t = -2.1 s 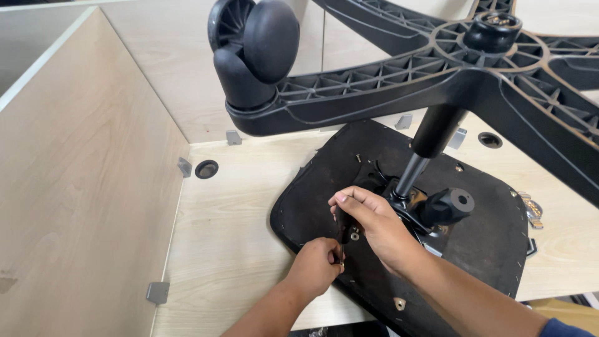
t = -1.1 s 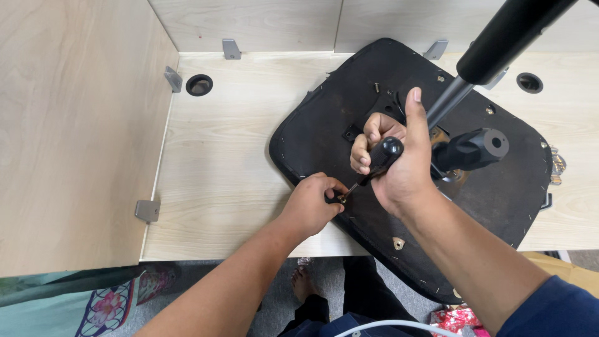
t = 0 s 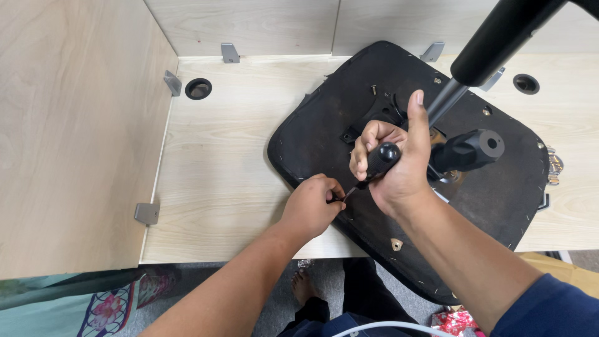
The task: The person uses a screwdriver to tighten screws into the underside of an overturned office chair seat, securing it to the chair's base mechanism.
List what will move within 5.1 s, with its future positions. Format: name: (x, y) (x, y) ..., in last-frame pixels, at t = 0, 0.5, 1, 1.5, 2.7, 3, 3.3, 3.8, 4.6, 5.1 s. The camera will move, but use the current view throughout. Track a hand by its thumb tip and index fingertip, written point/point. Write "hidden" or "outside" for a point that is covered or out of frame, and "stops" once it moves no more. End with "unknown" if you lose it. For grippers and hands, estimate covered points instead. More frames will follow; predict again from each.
black-handled screwdriver: (376, 165) (350, 183) (368, 166) (360, 165) (346, 172) (350, 172) (346, 175) (346, 169) (340, 166) (352, 171)
left hand: (343, 210)/(341, 201) (344, 211)/(338, 204) (345, 212)/(335, 207) (345, 213)/(336, 206) (338, 215)/(331, 210) (337, 210)/(334, 208) (335, 210)/(333, 207) (338, 211)/(332, 207) (338, 215)/(334, 208) (341, 215)/(334, 202)
right hand: (428, 96)/(378, 151) (337, 150)/(347, 165) (385, 121)/(372, 147) (366, 128)/(344, 150) (344, 139)/(343, 156) (351, 132)/(335, 165) (337, 144)/(337, 158) (340, 139)/(331, 160) (334, 133)/(331, 155) (354, 130)/(340, 166)

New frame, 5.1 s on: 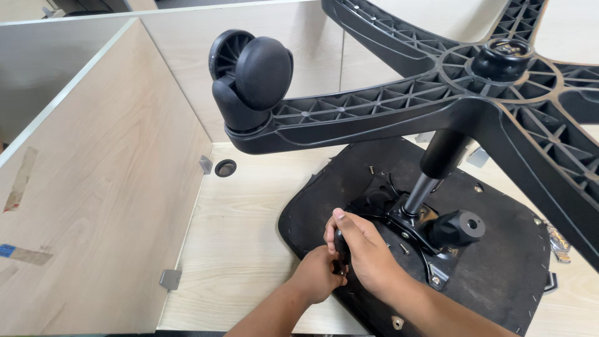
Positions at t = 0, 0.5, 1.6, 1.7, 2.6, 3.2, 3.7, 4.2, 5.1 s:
black-handled screwdriver: (341, 247) (339, 258) (329, 253) (329, 253) (341, 246) (338, 253) (341, 250) (346, 248) (348, 248)
left hand: (346, 284)/(339, 270) (343, 286)/(339, 277) (336, 283)/(336, 275) (336, 284)/(336, 276) (341, 291)/(338, 265) (341, 292)/(335, 268) (343, 292)/(334, 271) (330, 239)/(332, 241) (322, 215)/(320, 233)
right hand: (339, 212)/(331, 241) (331, 230)/(329, 244) (320, 222)/(318, 252) (321, 219)/(318, 253) (338, 212)/(330, 235) (329, 229)/(324, 240) (333, 223)/(332, 234) (342, 217)/(342, 230) (338, 230)/(344, 234)

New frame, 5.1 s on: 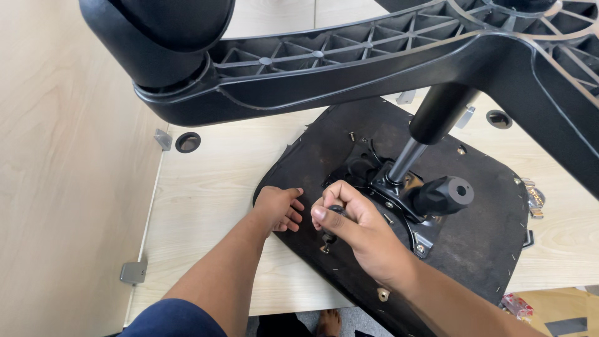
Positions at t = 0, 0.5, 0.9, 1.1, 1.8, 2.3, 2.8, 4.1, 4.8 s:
black-handled screwdriver: (331, 228) (337, 217) (342, 215) (338, 216) (337, 220) (343, 218) (338, 222) (345, 213) (336, 222)
small metal screw: (325, 248) (323, 248) (319, 249) (316, 250) (313, 253) (317, 252) (315, 253) (316, 252) (320, 251)
right hand: (318, 210)/(326, 213) (341, 179)/(332, 200) (341, 174)/(333, 207) (347, 178)/(337, 200) (342, 183)/(337, 201) (344, 177)/(333, 208) (340, 178)/(336, 212) (356, 161)/(339, 204) (334, 183)/(337, 195)

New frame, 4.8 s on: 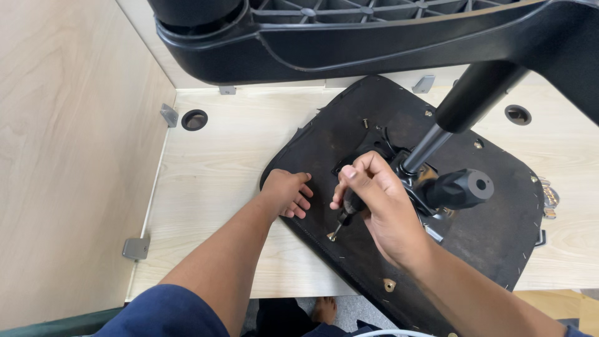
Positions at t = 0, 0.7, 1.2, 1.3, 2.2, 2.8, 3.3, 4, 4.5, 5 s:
black-handled screwdriver: (350, 207) (346, 205) (339, 206) (339, 206) (346, 207) (344, 218) (341, 209) (343, 207) (341, 210) (352, 210)
right hand: (352, 167)/(352, 180) (347, 165)/(344, 179) (338, 167)/(334, 182) (339, 169)/(330, 185) (342, 164)/(338, 197) (340, 179)/(329, 220) (338, 172)/(330, 199) (338, 172)/(331, 190) (335, 177)/(333, 190) (352, 173)/(346, 184)

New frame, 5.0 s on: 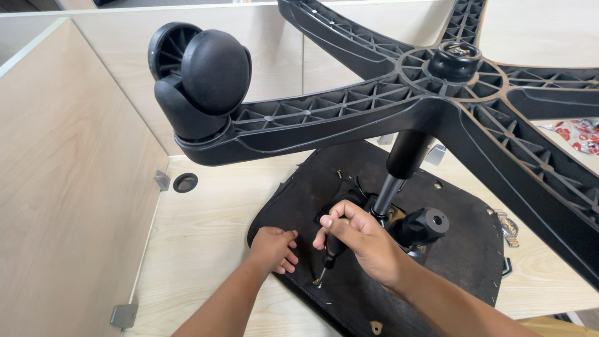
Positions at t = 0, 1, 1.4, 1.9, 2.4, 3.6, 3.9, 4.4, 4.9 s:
black-handled screwdriver: (332, 251) (325, 263) (331, 256) (319, 264) (335, 245) (315, 263) (323, 256) (322, 249) (327, 250)
left hand: (295, 232)/(294, 246) (274, 261)/(265, 297) (272, 261)/(267, 298) (273, 261)/(267, 297) (272, 262)/(267, 298) (259, 283)/(253, 305) (259, 279)/(254, 302) stops
right hand: (329, 218)/(325, 228) (314, 228)/(312, 266) (324, 222)/(325, 238) (306, 233)/(310, 242) (335, 199)/(326, 238) (305, 228)/(304, 261) (317, 229)/(321, 238) (325, 223)/(310, 238) (324, 223)/(323, 234)

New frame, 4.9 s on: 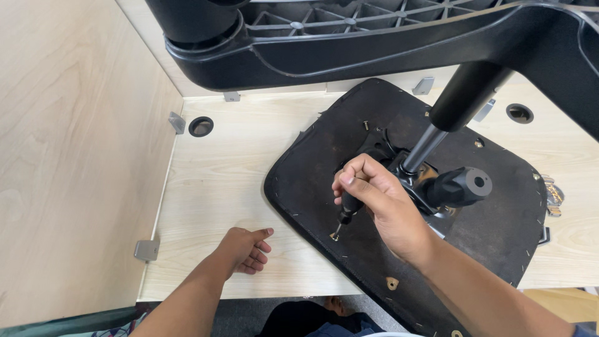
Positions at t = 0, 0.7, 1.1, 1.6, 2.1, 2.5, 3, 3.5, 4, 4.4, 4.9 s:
black-handled screwdriver: (349, 205) (348, 207) (347, 209) (348, 213) (357, 209) (353, 214) (352, 220) (342, 222) (347, 217) (340, 220) (341, 217)
left hand: (272, 230)/(266, 250) (263, 209)/(268, 246) (306, 192)/(257, 168) (310, 247)/(295, 167) stops
right hand: (348, 175)/(345, 188) (345, 177)/(336, 196) (348, 176)/(335, 196) (346, 183)/(340, 196) (356, 171)/(356, 186) (355, 183)/(338, 205) (346, 193)/(353, 200) (338, 191)/(323, 212) (331, 195)/(343, 203) (328, 199)/(316, 204) (334, 194)/(336, 198)

